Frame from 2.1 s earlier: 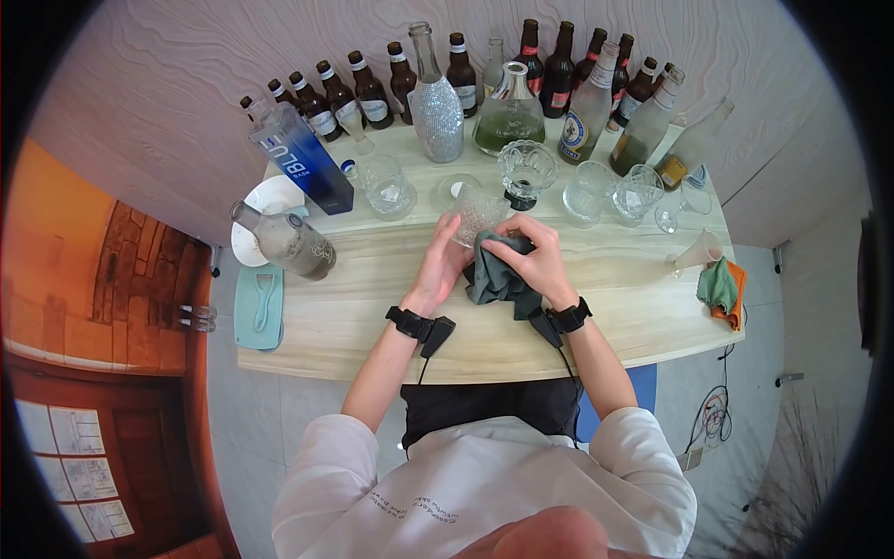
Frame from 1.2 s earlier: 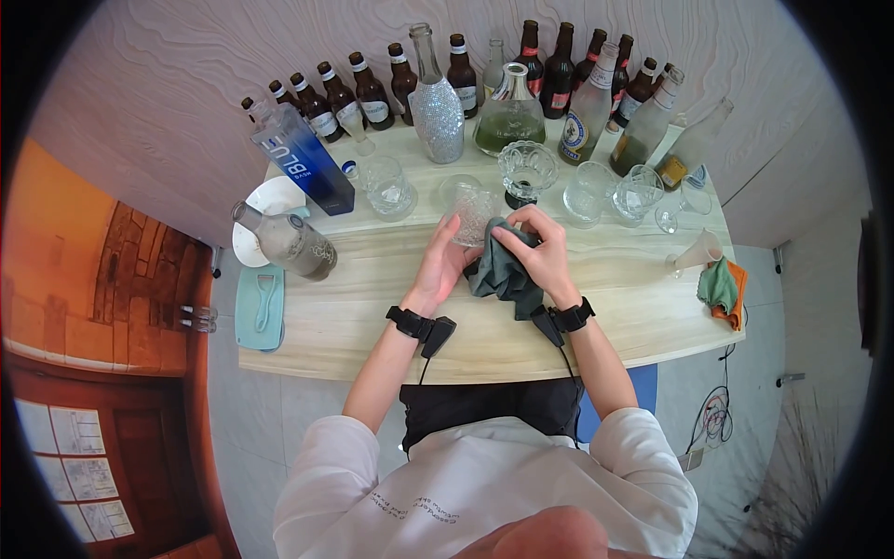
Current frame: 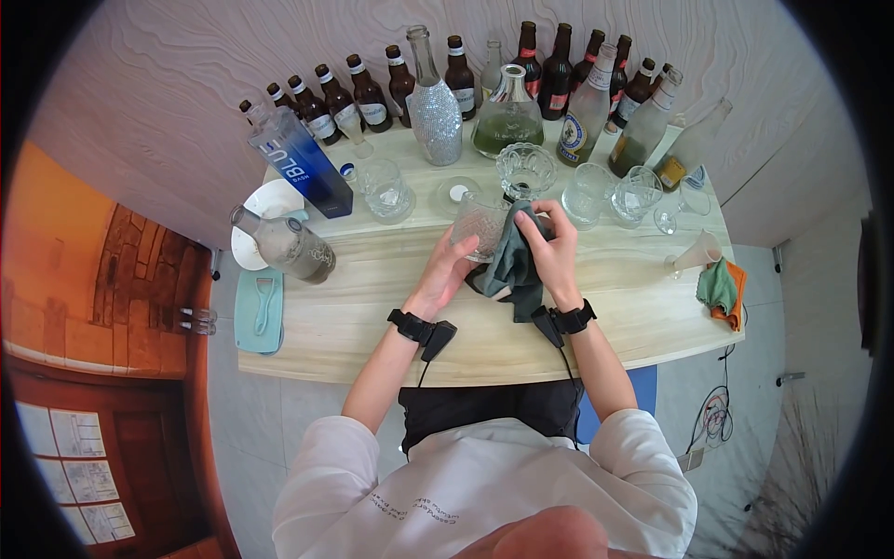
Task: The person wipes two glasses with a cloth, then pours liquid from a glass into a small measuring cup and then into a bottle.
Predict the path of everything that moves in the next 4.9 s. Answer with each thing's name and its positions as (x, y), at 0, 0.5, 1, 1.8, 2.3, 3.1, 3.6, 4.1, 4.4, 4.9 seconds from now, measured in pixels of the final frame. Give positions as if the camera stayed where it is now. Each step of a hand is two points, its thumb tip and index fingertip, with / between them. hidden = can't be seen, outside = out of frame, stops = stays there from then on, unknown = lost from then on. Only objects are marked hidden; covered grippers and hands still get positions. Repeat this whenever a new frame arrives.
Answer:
textured clear glass tumbler: (481, 228) (469, 224) (468, 222) (472, 218) (472, 223) (468, 223) (471, 228) (464, 217) (478, 227) (468, 221)
dark grey-green cloth: (513, 261) (504, 268) (500, 276) (500, 277) (504, 267) (503, 268) (504, 265) (501, 275) (509, 262) (500, 275)
left hand: (473, 235)/(482, 217) (475, 237)/(475, 214) (462, 229)/(473, 214) (451, 219)/(467, 206) (466, 231)/(473, 207) (458, 228)/(471, 210) (450, 219)/(476, 213) (463, 232)/(468, 212) (477, 238)/(476, 212) (466, 230)/(468, 210)
right hand: (515, 220)/(525, 215) (501, 234)/(510, 228) (491, 243)/(501, 234) (488, 248)/(499, 241) (504, 229)/(514, 221) (498, 236)/(507, 226) (506, 228)/(514, 216) (492, 245)/(500, 233) (516, 219)/(523, 211) (493, 243)/(499, 232)

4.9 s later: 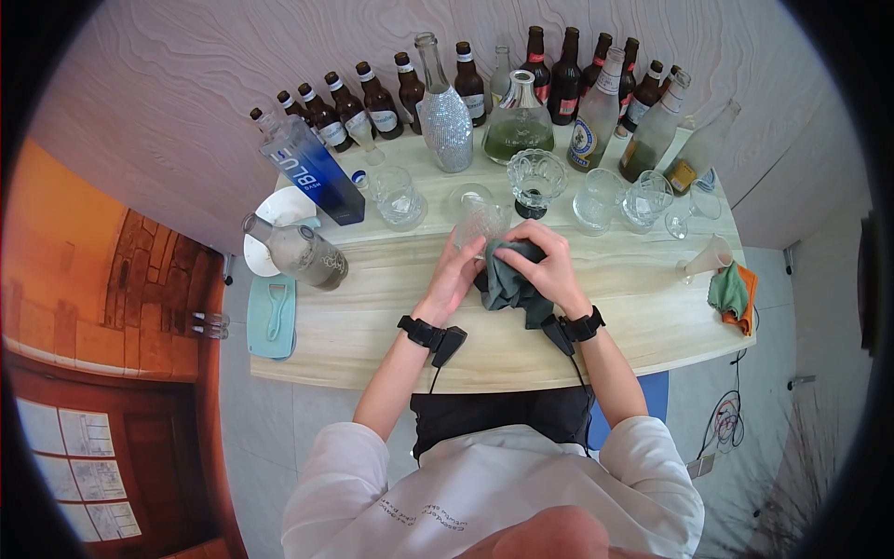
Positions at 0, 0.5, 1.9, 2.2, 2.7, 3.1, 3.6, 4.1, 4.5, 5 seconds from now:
left hand: (477, 238)/(480, 217) (466, 231)/(477, 213) (463, 231)/(484, 217) (469, 238)/(479, 216) (463, 228)/(484, 216) (493, 253)/(495, 224) (468, 235)/(477, 217) (479, 242)/(491, 219) (485, 244)/(486, 218) (472, 235)/(480, 218)
right hand: (504, 250)/(510, 239) (502, 250)/(510, 240) (515, 235)/(521, 226) (506, 245)/(513, 232) (508, 245)/(515, 234) (529, 223)/(537, 214) (501, 249)/(510, 238) (523, 229)/(528, 222) (516, 234)/(524, 227) (500, 253)/(509, 243)

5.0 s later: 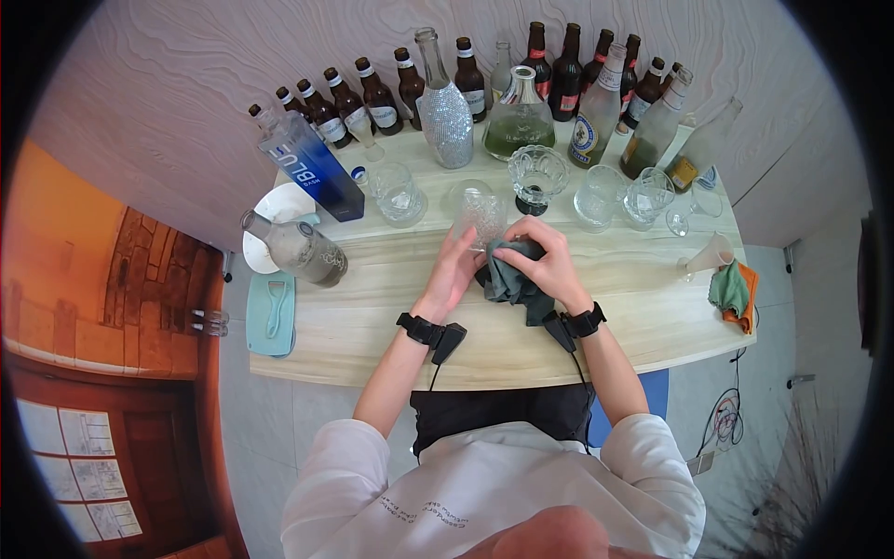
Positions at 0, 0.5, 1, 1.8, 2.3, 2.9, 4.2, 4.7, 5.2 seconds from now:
textured clear glass tumbler: (481, 221) (485, 227) (493, 233) (499, 241) (494, 241) (479, 231) (491, 235) (493, 238) (486, 233)
dark grey-green cloth: (511, 279) (520, 267) (526, 265) (527, 273) stops
left hand: (472, 231)/(481, 214) (471, 232)/(489, 215) (485, 245)/(491, 216) (489, 239)/(489, 214) (474, 230)/(487, 214) (461, 226)/(470, 206) (479, 234)/(482, 205) stops
right hand: (501, 249)/(510, 239) (522, 226)/(529, 218) (536, 217)/(540, 209) (531, 219)/(536, 218) (535, 215)/(540, 213) (523, 228)/(530, 224) stops

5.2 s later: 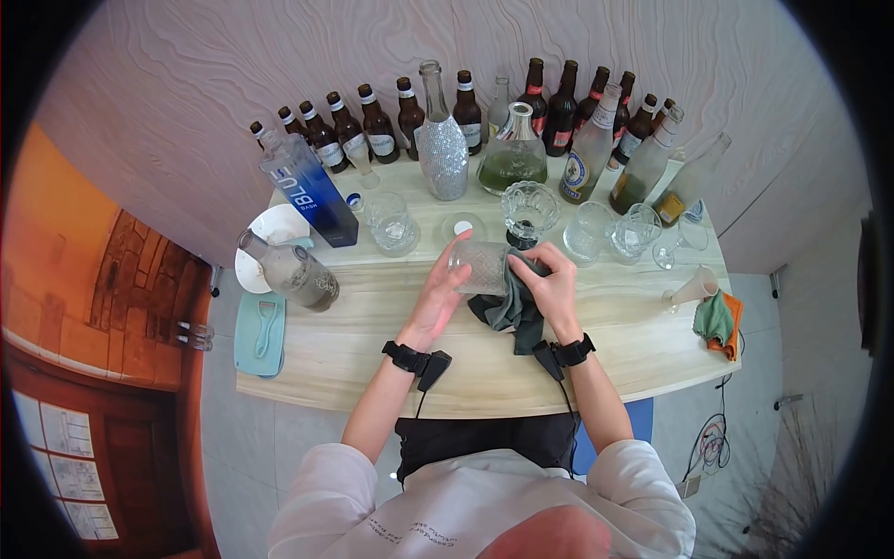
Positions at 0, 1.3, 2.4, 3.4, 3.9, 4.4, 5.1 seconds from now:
textured clear glass tumbler: (478, 267) (481, 265) (457, 250) (467, 267) (438, 231) (464, 217) (454, 214)
left hand: (471, 268)/(470, 232) (471, 269)/(491, 256) (446, 258)/(468, 240) (478, 284)/(475, 241) (470, 248)/(437, 207) (490, 234)/(453, 197) (479, 233)/(440, 198)
right hand: (513, 261)/(522, 257) (511, 261)/(518, 260) (495, 281)/(504, 274) (512, 257)/(511, 252) (489, 291)/(495, 286) stops

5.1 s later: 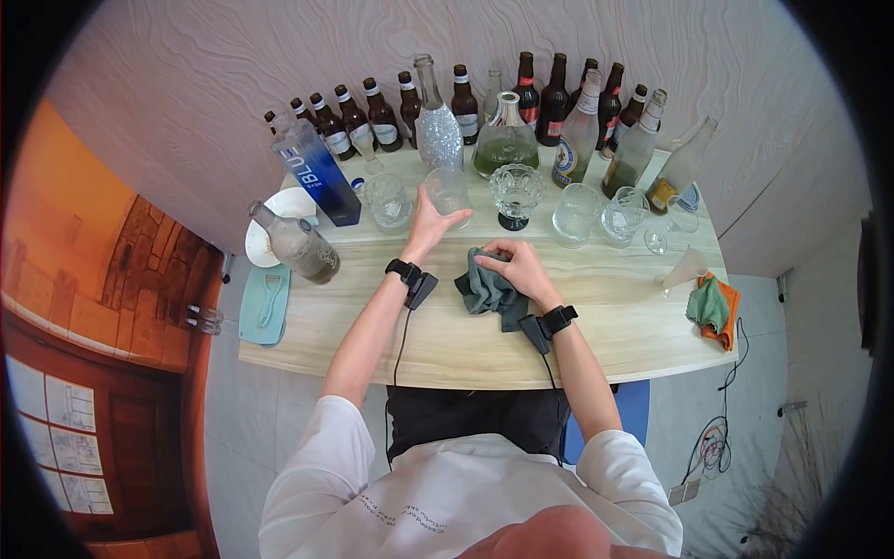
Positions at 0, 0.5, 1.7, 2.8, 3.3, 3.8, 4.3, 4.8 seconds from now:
footed glass goblet with dark base: (514, 197) (514, 197) (501, 217) (471, 253) (464, 249) (464, 244) (471, 250) (463, 247)
left hand: (471, 213)/(436, 180) (479, 268)/(449, 227) (515, 246)/(496, 193) (464, 241)/(477, 236) (467, 246)/(478, 241) (454, 235)/(469, 229) (472, 251)/(485, 245) (454, 240)/(476, 235)
right hand: (478, 260)/(485, 258) (481, 260)/(488, 256) (494, 262)/(501, 255) (502, 238)/(506, 237) (486, 253)/(493, 248) (490, 251)/(498, 246) (500, 242)/(508, 238) (487, 253)/(494, 248)

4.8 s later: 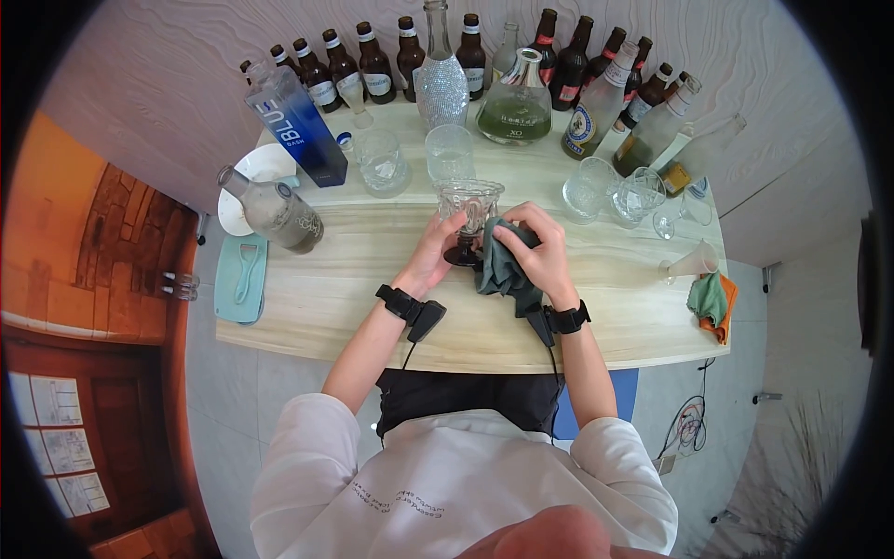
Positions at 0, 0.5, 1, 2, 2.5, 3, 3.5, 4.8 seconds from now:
left hand: (460, 212)/(482, 205) (450, 202)/(478, 190) (468, 215)/(487, 199) (465, 218)/(486, 191) (479, 221)/(482, 192) (457, 214)/(473, 189) (466, 220)/(484, 210) (453, 208)/(485, 218)
right hand: (497, 229)/(506, 224) (507, 221)/(516, 217) (514, 215)/(522, 212) (514, 217)/(522, 214) (500, 228)/(508, 221) (500, 226)/(508, 221) (501, 226)/(508, 220) (509, 218)/(519, 215)

